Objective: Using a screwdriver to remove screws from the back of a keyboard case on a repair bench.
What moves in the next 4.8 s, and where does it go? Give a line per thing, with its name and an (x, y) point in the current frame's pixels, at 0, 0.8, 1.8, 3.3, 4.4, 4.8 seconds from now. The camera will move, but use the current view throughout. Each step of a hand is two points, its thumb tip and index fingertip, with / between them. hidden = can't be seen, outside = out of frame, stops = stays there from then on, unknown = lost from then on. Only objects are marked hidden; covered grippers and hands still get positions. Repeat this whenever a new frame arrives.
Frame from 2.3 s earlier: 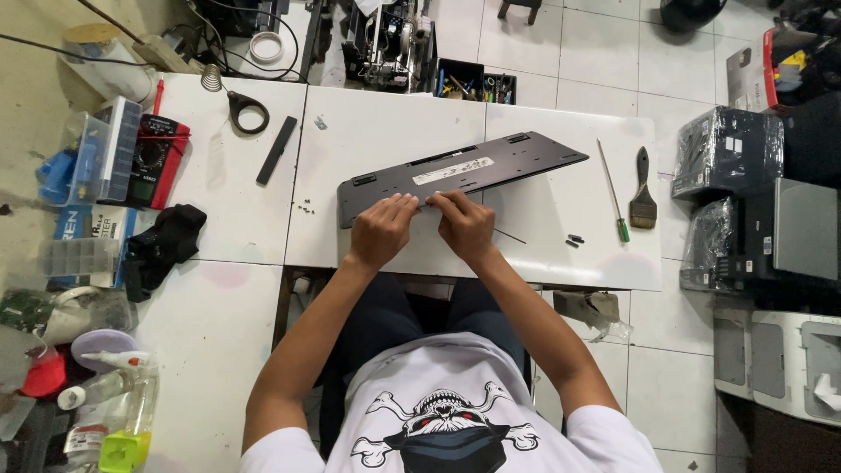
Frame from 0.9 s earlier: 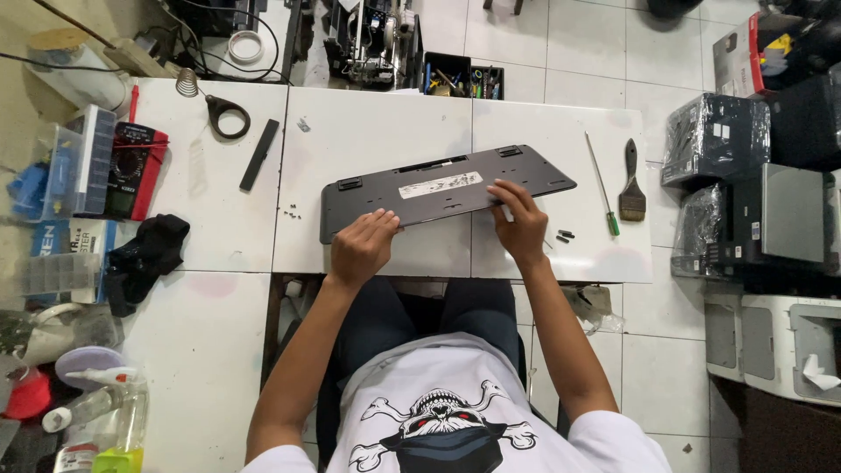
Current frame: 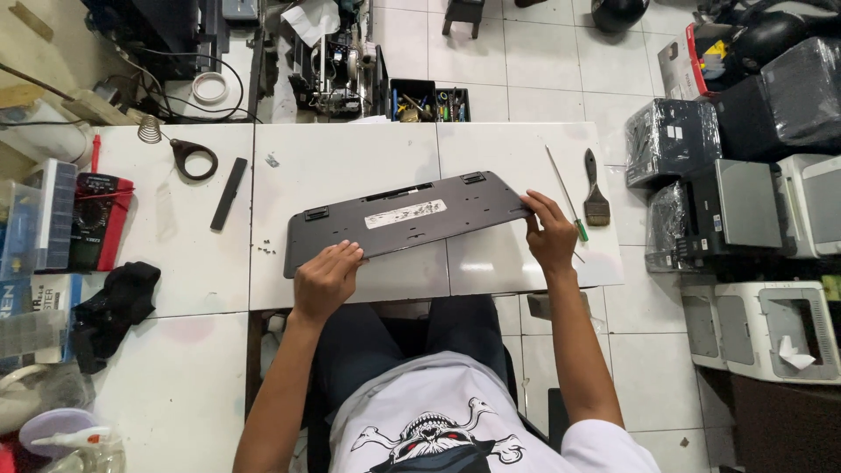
black keyboard: (409, 218) (416, 216) (427, 212) (432, 223) stops
green-handled screwdriver: (572, 250) (589, 261) (432, 239) (479, 257) (455, 243) (424, 242)
tiny screw: hidden hidden hidden (268, 243) (373, 249) hidden
left hand: (361, 258)/(363, 252) (351, 253)/(351, 253) (346, 255)/(346, 249) (265, 242)/(263, 242) (370, 273)/(375, 250) (393, 289)/(396, 279)
right hand: (525, 207)/(519, 196) (542, 222)/(532, 213) (372, 249)/(357, 250) (462, 250)/(463, 230) (458, 241)/(469, 225) (429, 237)/(430, 224)

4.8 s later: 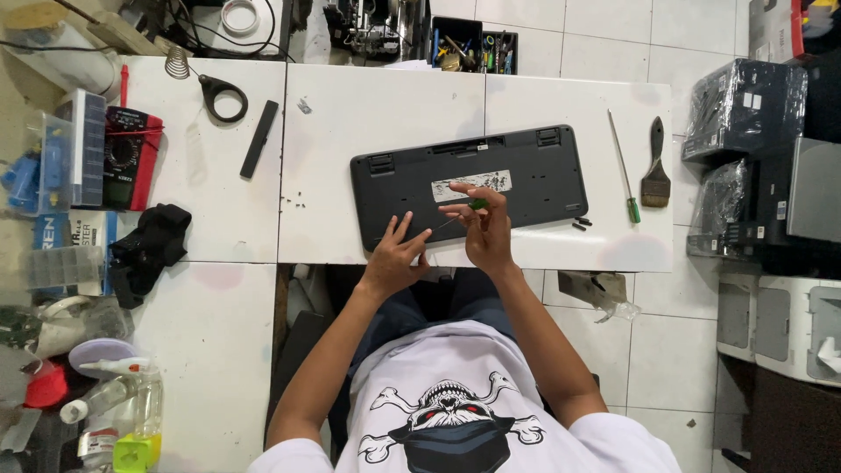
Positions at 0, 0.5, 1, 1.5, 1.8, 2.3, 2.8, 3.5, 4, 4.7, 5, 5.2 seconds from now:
green-handled screwdriver: (461, 213) (438, 229) (436, 245) (513, 239) (588, 251) (578, 244) (566, 241) (561, 248) (560, 250) (550, 232) (536, 217) (533, 214)
left hand: (421, 256)/(426, 245) (421, 257)/(429, 231) (420, 257)/(427, 232) (436, 244)/(437, 237) (482, 222)/(481, 218) (475, 226)/(473, 225) (477, 232)/(474, 230) (479, 235)/(473, 229) (478, 237)/(470, 237) (476, 235)/(481, 225) stops
right hand: (467, 207)/(470, 194) (442, 229)/(434, 206) (442, 240)/(430, 233) (517, 232)/(552, 214) (591, 238)/(600, 229) (573, 239)/(582, 230) (557, 237)/(568, 224) (552, 243)/(562, 231) (551, 247)/(561, 235) (558, 230)/(570, 214) (549, 217)/(559, 202) (545, 212)/(556, 198)

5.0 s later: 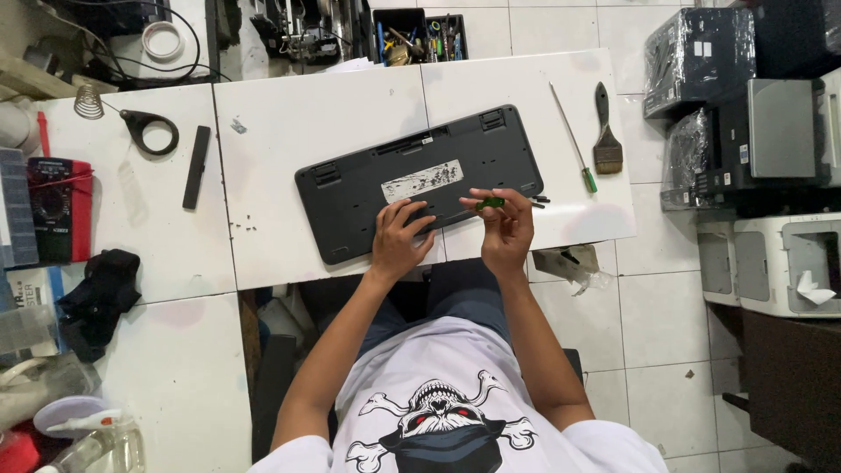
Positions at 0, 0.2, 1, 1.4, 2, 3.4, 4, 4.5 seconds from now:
green-handled screwdriver: (477, 209) (474, 206) (469, 207) (459, 228) (446, 233) (449, 223) (447, 218) (455, 210)
right hand: (490, 206)/(497, 190) (486, 202)/(494, 187) (482, 205)/(488, 188) (462, 231)/(467, 217) (443, 233)/(444, 220) (447, 228)/(451, 224) (442, 221)/(448, 221) (451, 208)/(463, 214)

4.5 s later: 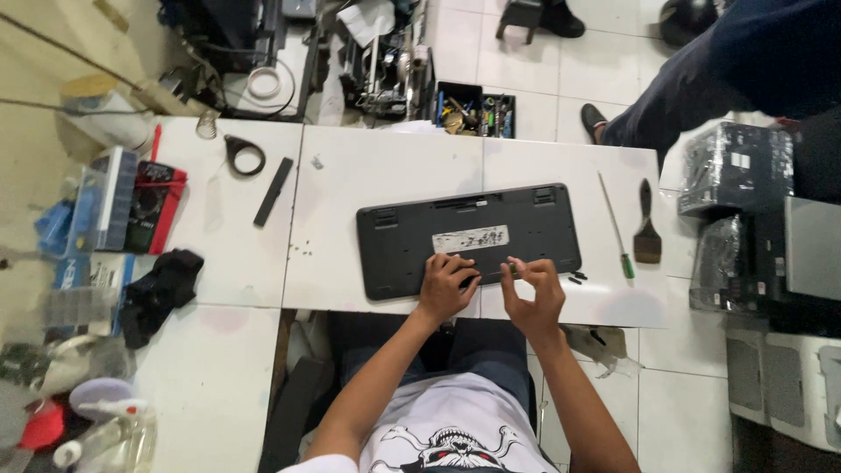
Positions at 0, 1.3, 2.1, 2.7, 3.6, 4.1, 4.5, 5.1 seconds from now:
green-handled screwdriver: (506, 269) (504, 269) (539, 278) (514, 325) (560, 253) (559, 252) (549, 272) (591, 231)
tiny screw: hidden (317, 233) (456, 272) (482, 306) (529, 230) (526, 231) hidden hidden
left hand: (479, 278)/(477, 276) (316, 238)/(319, 232) (461, 278)/(452, 263) (477, 306)/(477, 298) (490, 288)/(497, 263) (490, 290)/(497, 263) (490, 290)/(497, 264) (512, 278)/(508, 248)
right hand: (502, 266)/(514, 274) (496, 270)/(503, 271) (547, 276)/(536, 263) (489, 308)/(488, 302) (531, 232)/(530, 228) (530, 233)/(527, 228) (520, 242)/(526, 232) (595, 224)/(593, 205)

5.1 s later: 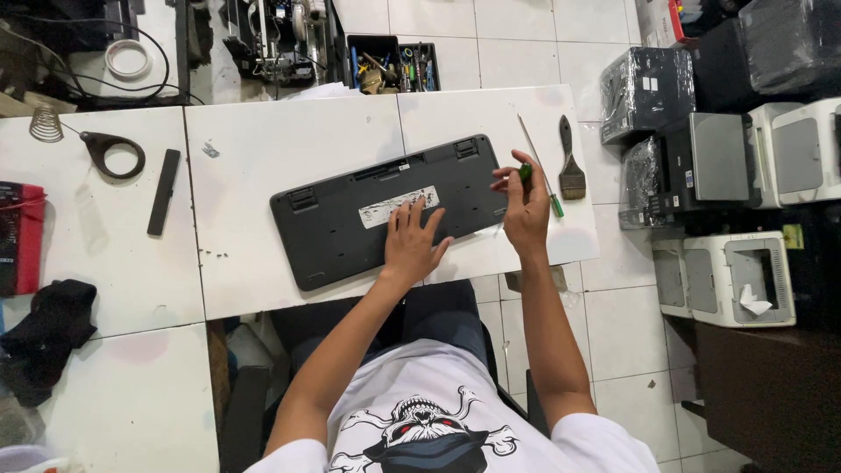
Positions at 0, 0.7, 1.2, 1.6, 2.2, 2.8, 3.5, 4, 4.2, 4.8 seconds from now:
green-handled screwdriver: (515, 181) (517, 175) (511, 171) (487, 177) (490, 170) (481, 168) stops
left hand: (450, 240)/(441, 211) (463, 218)/(458, 184) stops
right hand: (517, 173)/(513, 153) (517, 164)/(520, 159) (512, 164)/(512, 159) (490, 172)/(482, 169) (485, 170)/(507, 151) (482, 169)/(492, 166) (464, 174)/(468, 172) (464, 172)/(472, 168) (471, 172)/(479, 175) (475, 171)/(481, 169)

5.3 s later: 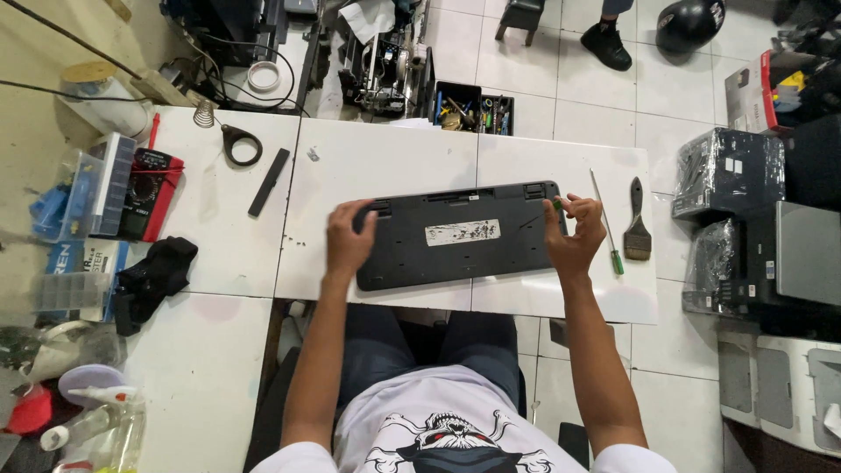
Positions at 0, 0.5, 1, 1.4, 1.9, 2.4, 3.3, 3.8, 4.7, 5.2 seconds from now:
green-handled screwdriver: (547, 213) (566, 212) (568, 214) (590, 222) (508, 302) (516, 316) (568, 285) (596, 256) (581, 272) (573, 249)
tiny screw: hidden hidden (288, 237) (339, 228) (475, 283) (467, 302) (539, 255) (561, 221) hidden hidden
left hand: (372, 214)/(374, 201) (281, 242)/(281, 232) (285, 236)/(283, 235) (339, 231)/(338, 224) (475, 294)/(476, 283) (466, 309)/(471, 280) (472, 276)/(478, 257) (466, 277)/(474, 250) stops
right hand: (545, 200)/(564, 214) (567, 198)/(580, 216) (564, 200)/(576, 218) (589, 214)/(609, 222) (478, 290)/(477, 282) (471, 305)/(468, 299) (539, 259)/(538, 254) (562, 224)/(561, 219) (549, 234)/(558, 228) (555, 233)/(558, 222)

